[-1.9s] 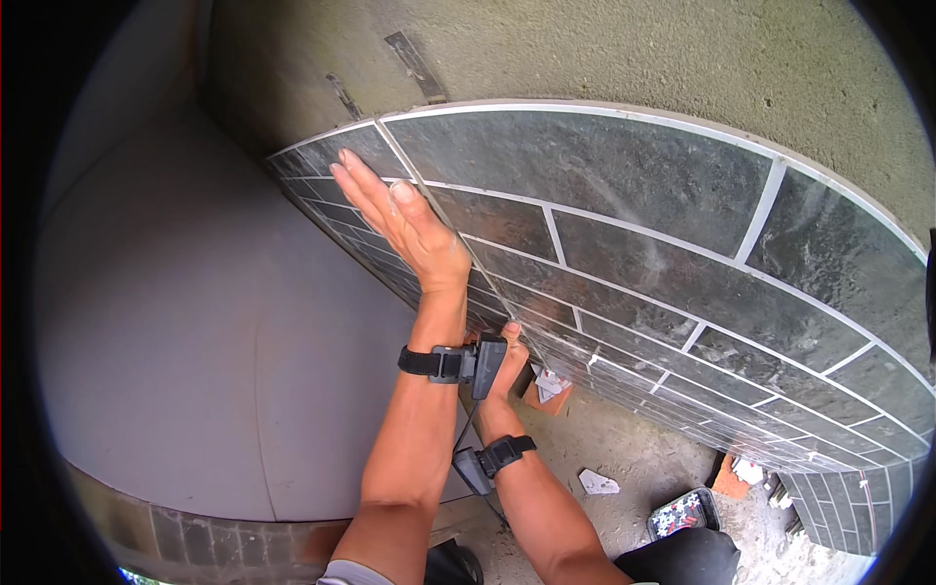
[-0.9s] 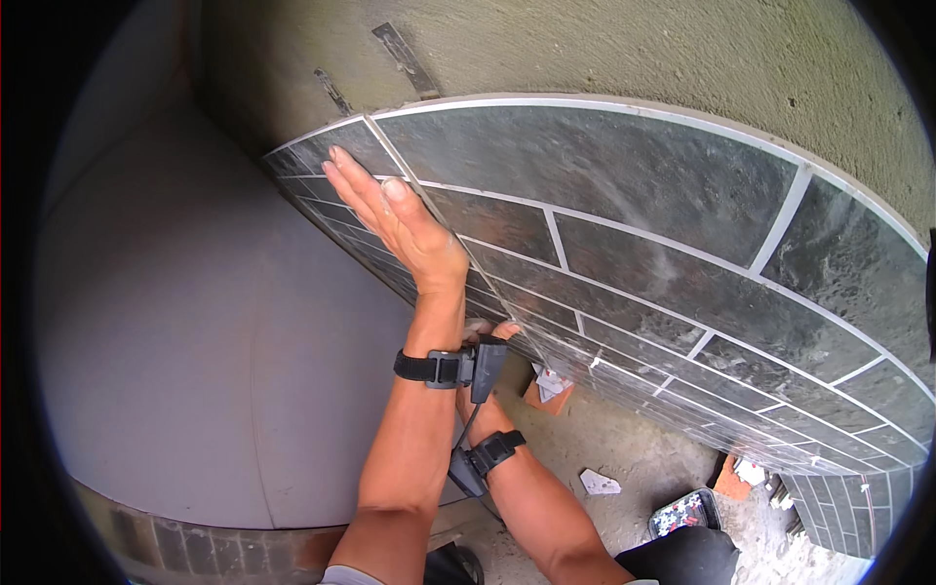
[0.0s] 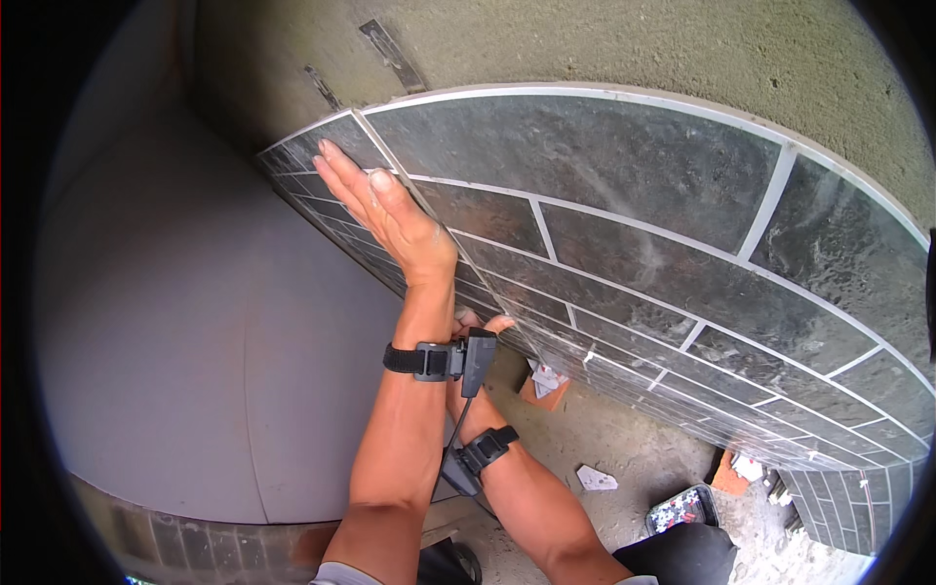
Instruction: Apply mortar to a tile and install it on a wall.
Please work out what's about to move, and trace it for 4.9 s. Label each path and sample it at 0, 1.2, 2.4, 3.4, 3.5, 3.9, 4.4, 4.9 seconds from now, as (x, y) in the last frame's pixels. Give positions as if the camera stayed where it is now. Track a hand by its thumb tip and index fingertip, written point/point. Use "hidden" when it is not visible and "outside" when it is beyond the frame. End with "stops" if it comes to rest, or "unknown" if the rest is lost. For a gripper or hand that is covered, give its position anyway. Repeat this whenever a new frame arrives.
right hand: (519, 318)/(456, 324) (516, 323)/(465, 323) (518, 317)/(503, 337) (523, 317)/(512, 346) (523, 317)/(513, 347) (521, 316)/(510, 345) (519, 317)/(502, 335) (522, 316)/(511, 344)

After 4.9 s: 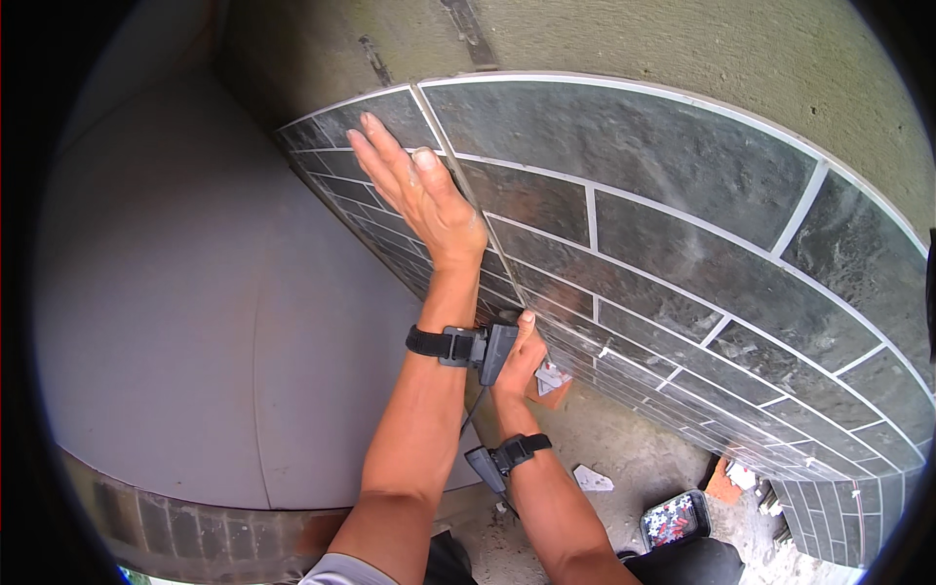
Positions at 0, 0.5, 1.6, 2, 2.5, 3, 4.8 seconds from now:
dark grey brick-pattern tile: (395, 221) (406, 238) (402, 246) (400, 240) (397, 232) (396, 223) (407, 226)
small white tile spacer: hidden hidden hidden hidden hidden (507, 339) (422, 289)
right hand: (532, 310)/(518, 339) (528, 349)/(509, 363) (668, 507)/(685, 503) (680, 495)/(686, 499) (541, 385)/(540, 386) (498, 341)/(493, 347) (422, 294)/(422, 294)

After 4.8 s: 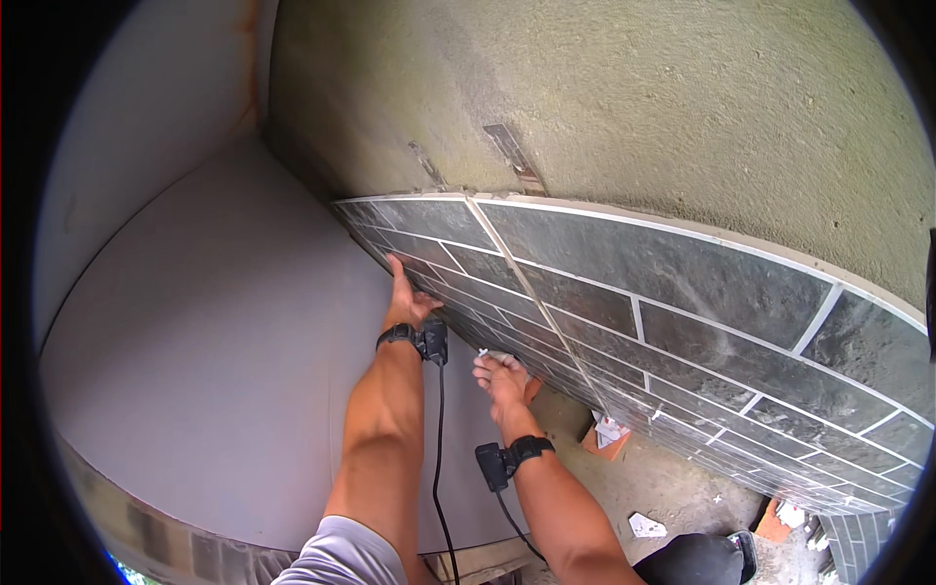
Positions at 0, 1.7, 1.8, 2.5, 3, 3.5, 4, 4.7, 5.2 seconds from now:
small white tile spacer: (483, 352) (456, 348) (463, 348) (459, 355) (465, 348) (463, 354) (462, 356) (455, 331) (444, 312)
left hand: (387, 253)/(416, 279) (360, 234)/(380, 245) (361, 235)/(380, 246) (356, 231)/(368, 230) (332, 200)/(349, 201) (333, 191)/(354, 186) (339, 192)/(359, 182) (333, 193)/(354, 183) (330, 194)/(352, 185)
right hand: (483, 357)/(483, 356) (464, 353)/(464, 354) (463, 355)/(464, 356) (461, 361)/(460, 361) (467, 352)/(467, 354) (465, 360)/(465, 362) (464, 362)/(465, 363) (455, 336)/(456, 336) (445, 317)/(440, 315)

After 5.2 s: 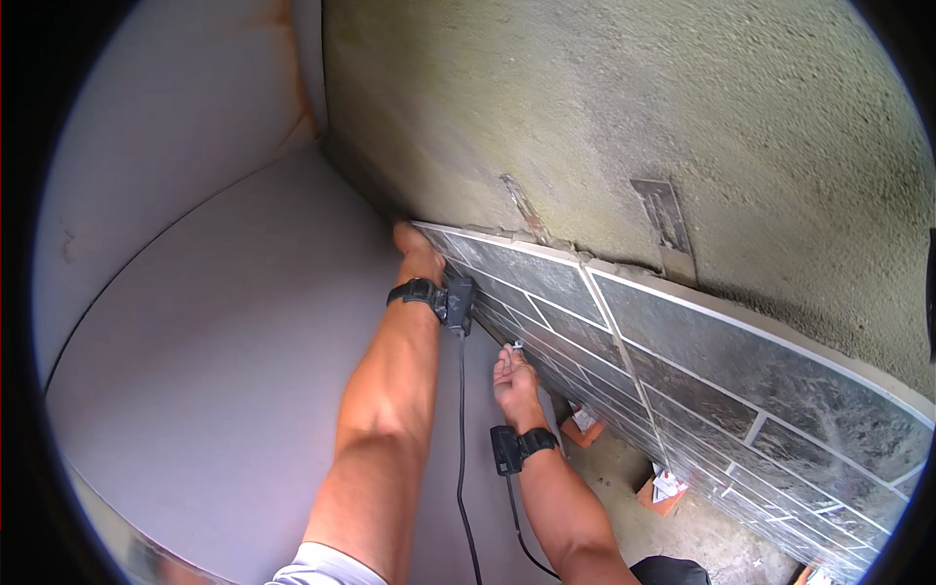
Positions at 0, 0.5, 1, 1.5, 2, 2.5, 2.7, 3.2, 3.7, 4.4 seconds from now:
dark grey brick-pattern tile: (544, 331) (545, 331) (541, 334) (540, 324) (546, 324) (541, 324) (542, 321) (549, 322) (532, 336) (522, 328)
left hand: (401, 210)/(425, 201) (402, 207)/(428, 202) (400, 206)/(424, 200) (413, 237)/(433, 234) (455, 282)/(492, 296) (457, 281)/(492, 290) (459, 278)/(490, 289) (452, 251)/(471, 268) (463, 248)/(451, 253) (610, 316)/(494, 269)
right hand: (515, 348)/(510, 346) (516, 350)/(513, 343) (514, 345)/(509, 338) (513, 377)/(510, 378) (524, 381)/(541, 362) (528, 380)/(542, 361) (529, 375)/(544, 356) (555, 392)/(573, 370) (555, 394)/(567, 372) (555, 428)/(566, 412)

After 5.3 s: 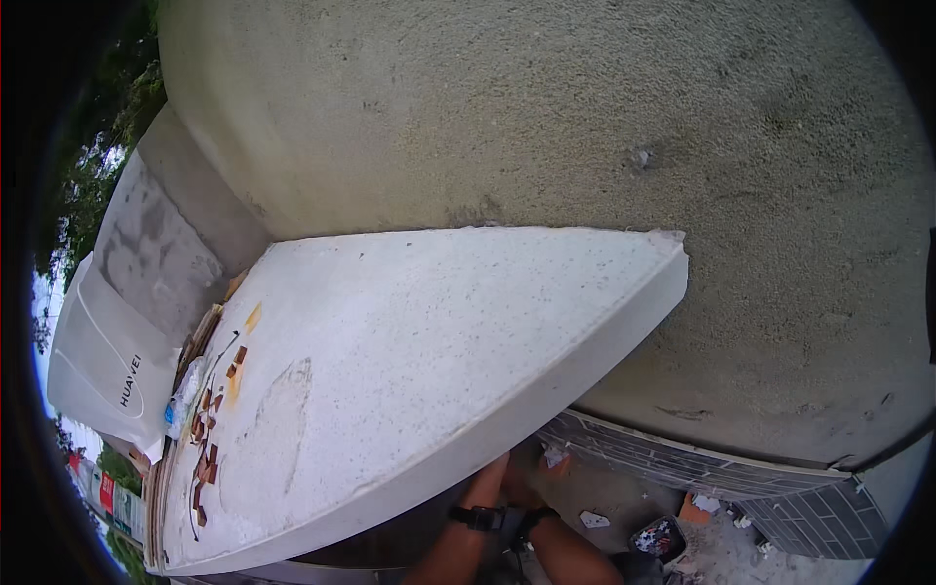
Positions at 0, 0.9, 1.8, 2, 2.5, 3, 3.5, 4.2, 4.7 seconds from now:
left hand: (492, 399)/(473, 388) outside unknown
right hand: (498, 473)/(502, 469) outside unknown

